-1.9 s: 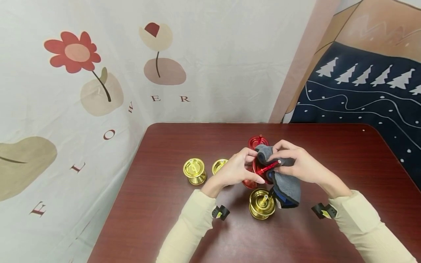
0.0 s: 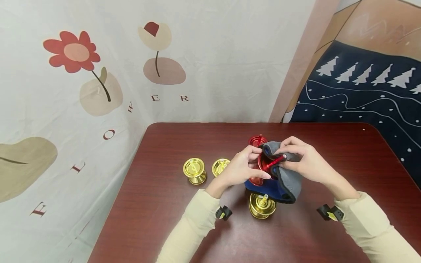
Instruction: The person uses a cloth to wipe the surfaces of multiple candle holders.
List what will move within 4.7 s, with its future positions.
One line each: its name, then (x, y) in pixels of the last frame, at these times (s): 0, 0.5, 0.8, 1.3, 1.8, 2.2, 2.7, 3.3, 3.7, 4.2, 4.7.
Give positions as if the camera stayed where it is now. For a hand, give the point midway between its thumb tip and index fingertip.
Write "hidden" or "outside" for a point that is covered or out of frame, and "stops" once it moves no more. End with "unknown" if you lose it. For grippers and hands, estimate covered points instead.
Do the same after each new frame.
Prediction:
gray and blue cloth: (280, 177) (277, 175) (276, 172) (278, 169) (274, 168) (277, 168) (276, 168) (278, 166) (275, 169) (274, 167) (274, 163)
red candle holder: (263, 167) (260, 161) (259, 157) (259, 158) (256, 153) (258, 153) (257, 157) (253, 149) (256, 149) (258, 146) (259, 141)
left hand: (261, 164) (259, 159) (257, 156) (258, 152) (255, 151) (255, 152) (257, 152) (243, 138) (245, 138) (250, 146) (253, 147)
right hand: (272, 161) (270, 158) (269, 154) (268, 150) (266, 148) (267, 147) (268, 149) (277, 149) (267, 153) (267, 148) (270, 142)

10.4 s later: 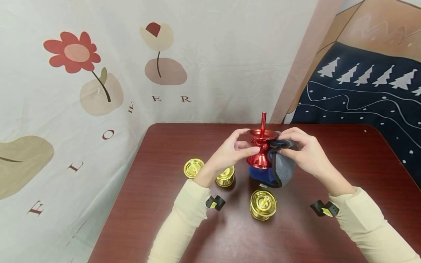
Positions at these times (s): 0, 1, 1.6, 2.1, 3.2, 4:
gray and blue cloth: (277, 164) (284, 167) (306, 172) (301, 179) (300, 182) (299, 182)
red candle holder: (261, 147) (259, 152) (261, 167) (260, 173) stops
left hand: (248, 140) (251, 147) (254, 164) (254, 170) (251, 159) (250, 145)
right hand: (272, 146) (284, 150) (310, 155) (305, 164) (304, 168) (302, 170)

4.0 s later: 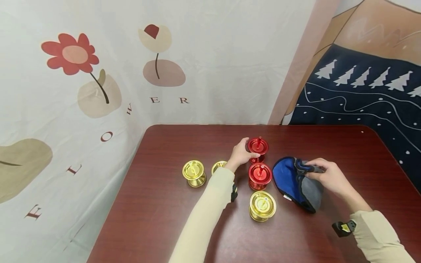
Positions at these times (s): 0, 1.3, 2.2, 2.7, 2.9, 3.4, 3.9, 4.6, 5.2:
gray and blue cloth: (298, 183) (298, 184) (302, 159) (291, 161) (288, 163) (286, 167) (283, 169) (291, 165) (287, 171)
red candle holder: (258, 149) (255, 147) (262, 141) (266, 144) (264, 145) (263, 148) (262, 150) (266, 151) (264, 154)
left hand: (248, 146) (248, 145) (254, 140) (262, 143) (263, 144) (262, 146) (261, 148) stops
right hand: (300, 171) (299, 171) (303, 136) (284, 136) (278, 140) (273, 145) (270, 148) (281, 140) (273, 150)

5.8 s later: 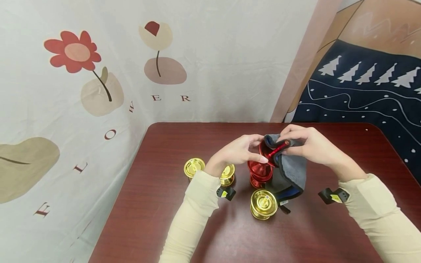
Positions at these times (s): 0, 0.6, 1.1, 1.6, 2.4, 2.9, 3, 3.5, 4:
gray and blue cloth: (289, 169) (292, 160) (288, 168) (288, 168) (289, 162) (287, 165) (285, 165) (287, 167) (288, 167)
red candle holder: (264, 156) (262, 142) (264, 147) (265, 152) (267, 146) (266, 151) stops
left hand: (263, 150) (255, 140) (261, 146) (264, 150) (263, 142) (264, 148) stops
right hand: (274, 149) (285, 136) (275, 148) (274, 148) (278, 141) (275, 144) (275, 144) (273, 148) (277, 149)

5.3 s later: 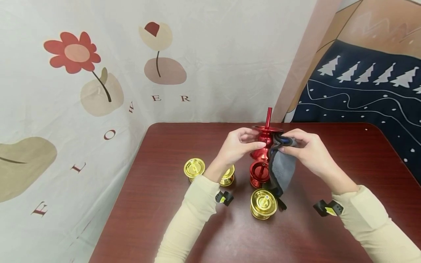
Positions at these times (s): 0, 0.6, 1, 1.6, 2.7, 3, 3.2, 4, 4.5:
gray and blue cloth: (283, 165) (284, 159) (282, 157) (281, 157) (282, 160) (279, 159) (279, 159) (279, 159) (282, 159)
red candle holder: (265, 140) (268, 134) (267, 131) (265, 132) stops
right hand: (273, 143) (276, 135) (275, 134) (274, 135) (275, 135) (273, 137) (273, 136) (270, 138) (274, 138)

